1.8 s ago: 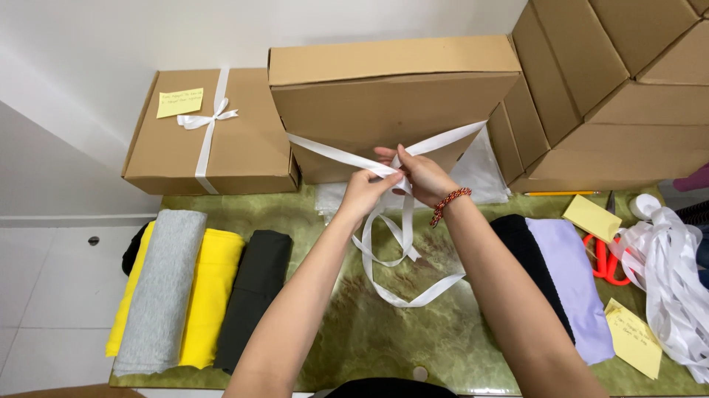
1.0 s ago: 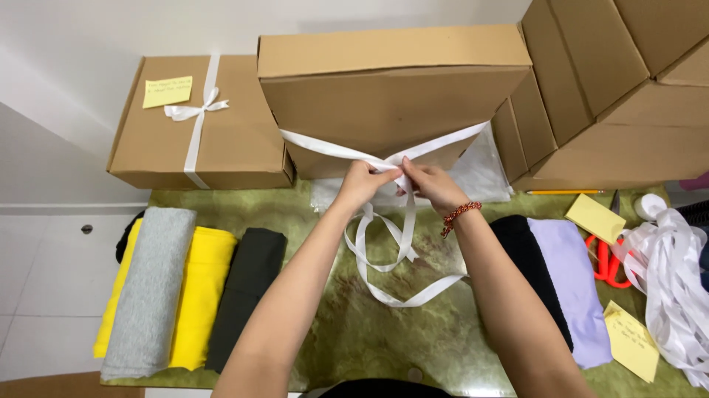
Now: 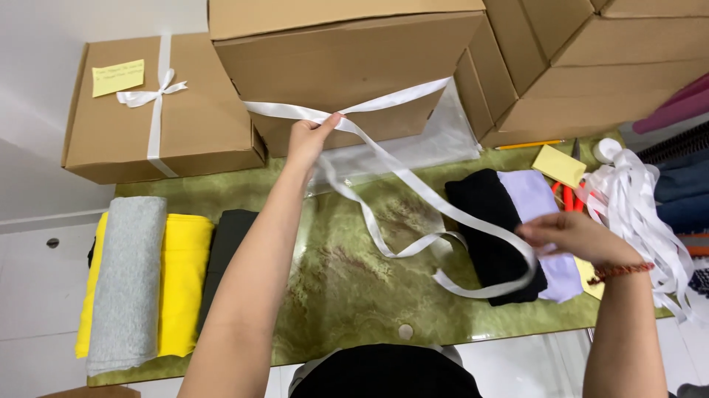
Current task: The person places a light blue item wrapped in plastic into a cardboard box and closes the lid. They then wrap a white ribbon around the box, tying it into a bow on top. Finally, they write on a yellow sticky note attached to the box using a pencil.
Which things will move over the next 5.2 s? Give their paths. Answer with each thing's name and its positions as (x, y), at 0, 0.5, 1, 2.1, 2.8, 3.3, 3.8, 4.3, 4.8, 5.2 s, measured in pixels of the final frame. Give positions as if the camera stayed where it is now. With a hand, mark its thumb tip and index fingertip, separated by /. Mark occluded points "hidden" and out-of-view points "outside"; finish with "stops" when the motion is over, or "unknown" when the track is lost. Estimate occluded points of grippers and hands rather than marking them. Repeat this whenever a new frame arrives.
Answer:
white satin ribbon: (341, 119) (347, 124) (341, 122) (349, 109) (353, 99) (357, 104) stops
left hand: (341, 114)/(324, 135) (350, 115)/(343, 132) (350, 115)/(343, 127) (322, 132)/(313, 134) outside/(322, 25) outside outside (345, 7)/outside (363, 60)/(342, 1) (355, 39)/outside
right hand: (523, 234)/(516, 236) (358, 123)/(362, 116) (347, 128)/(352, 136) (360, 102)/(359, 104) (365, 107)/(364, 112) (364, 119)/(361, 128) (361, 124)/(356, 129) (360, 124)/(356, 128) (353, 129)/(352, 131) (355, 147)/(350, 150)

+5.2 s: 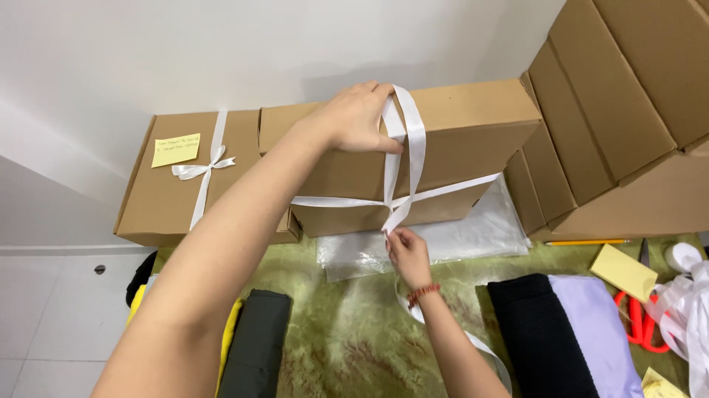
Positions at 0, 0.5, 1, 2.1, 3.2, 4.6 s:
brown cardboard box: (399, 155) (382, 143) (282, 249) outside (397, 377) (386, 385)
white satin ribbon: (391, 203) (390, 190) (285, 300) outside (406, 387) (391, 382)
left hand: (400, 156)/(391, 97) (362, 95)/(363, 57) (120, 252)/(164, 186) outside outside (380, 355)/(382, 349)
right hand: (391, 235)/(385, 238) (409, 267)/(409, 272) (386, 291)/(385, 276) (438, 301)/(398, 291) (400, 383)/(385, 351) (390, 395)/(380, 376)

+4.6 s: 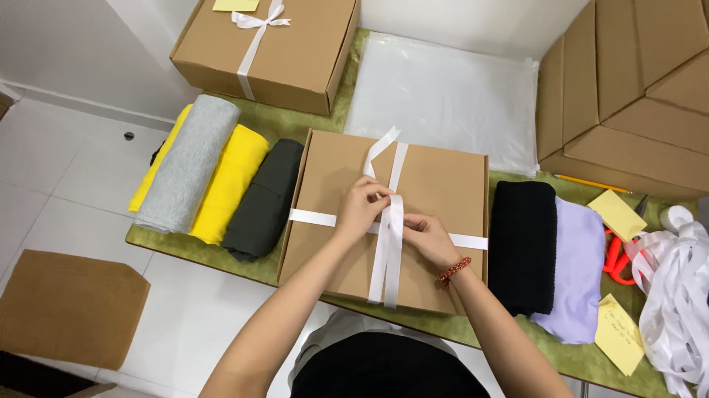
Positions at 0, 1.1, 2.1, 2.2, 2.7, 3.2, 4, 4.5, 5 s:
brown cardboard box: (388, 221) (408, 207) stops
white satin ribbon: (392, 221) (401, 204) (404, 199) (404, 198) (403, 200) (404, 194) (411, 193) (412, 195) (405, 199)
left hand: (388, 201)/(392, 194) (312, 200)/(311, 200) (319, 182)/(315, 187) (321, 180)/(315, 186) (372, 192)/(371, 191) (413, 202)/(402, 186) (421, 206)/(410, 163) (422, 207)/(415, 167) (412, 202)/(400, 192)
right hand: (390, 227)/(385, 215) (396, 200)/(401, 198) (398, 198)/(403, 196) (397, 197)/(401, 196) (400, 197)/(406, 197) (401, 197)/(406, 197) (413, 198)/(417, 199) (415, 202)/(419, 199) (509, 235)/(516, 232)

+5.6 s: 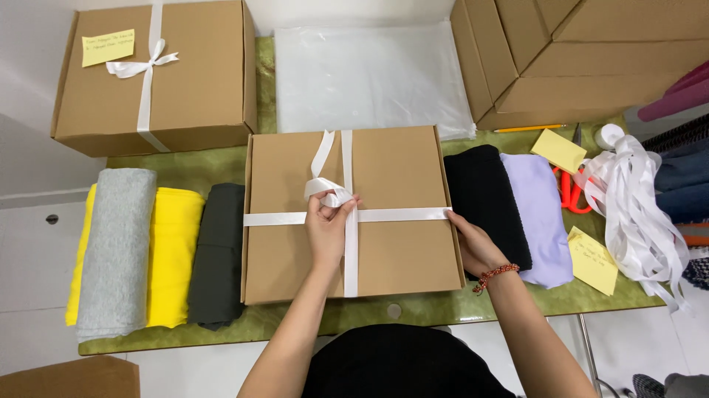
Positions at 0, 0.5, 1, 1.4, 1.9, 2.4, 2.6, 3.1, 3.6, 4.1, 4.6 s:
white satin ribbon: (347, 207) (348, 207) (348, 210) (349, 213) (343, 206) (341, 203) (342, 201) (338, 204) (361, 203) stops
left hand: (354, 201)/(336, 191) (360, 208)/(345, 204) (358, 211)/(345, 208) (358, 214)/(345, 211) (355, 210)/(336, 183) (351, 208)/(346, 197) (349, 210)/(349, 205) (345, 213)/(343, 210) (234, 219)/(228, 212) (255, 221)/(264, 231) (266, 212)/(278, 227)
right hand: (445, 212)/(438, 217) (433, 200)/(433, 206) (431, 190)/(434, 202) (433, 201)/(438, 208) (350, 227)/(347, 194) (345, 218)/(345, 196) (347, 216)/(349, 196) (352, 215)/(347, 209) (364, 205)/(362, 198) (359, 202)/(357, 195) (372, 197)/(368, 196)

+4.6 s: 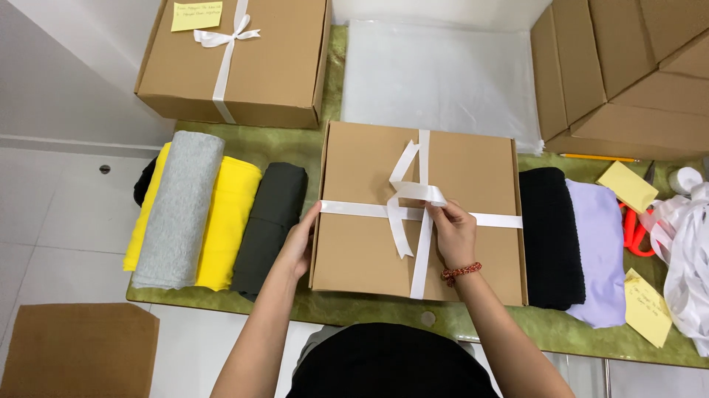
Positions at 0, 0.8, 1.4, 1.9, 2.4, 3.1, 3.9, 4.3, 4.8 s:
white satin ribbon: (424, 207) (421, 212) (417, 218) (414, 221) (416, 221) (423, 224) (408, 216) (404, 216) (411, 215)
left hand: (327, 199)/(330, 216) (339, 212)/(326, 198) (423, 182)/(414, 184) (423, 182)/(411, 181) (419, 174)/(409, 174) (414, 182)/(414, 186) (401, 218)/(404, 212) (401, 212)/(404, 210) (410, 211)/(409, 213)
right hand: (430, 203)/(427, 201) (428, 207)/(421, 204) (427, 213)/(419, 209) (424, 217)/(417, 209) (427, 221)/(421, 209) (443, 216)/(437, 205) (405, 189)/(401, 184) (397, 187)/(395, 179) (431, 186)/(431, 179)

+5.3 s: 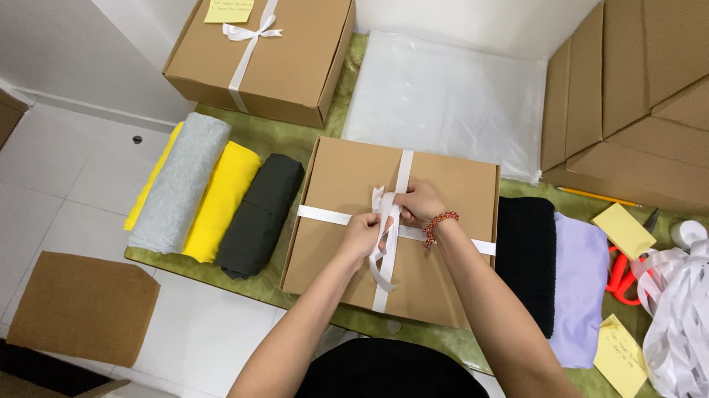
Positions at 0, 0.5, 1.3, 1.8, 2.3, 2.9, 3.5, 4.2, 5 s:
right hand: (395, 204)/(394, 201) (392, 197)/(395, 191) (383, 194)/(393, 189) (394, 194)/(398, 187) (405, 195)/(400, 189) (416, 207)/(417, 197) (440, 194)/(440, 183) (418, 222)/(420, 218) (471, 295)/(480, 300)

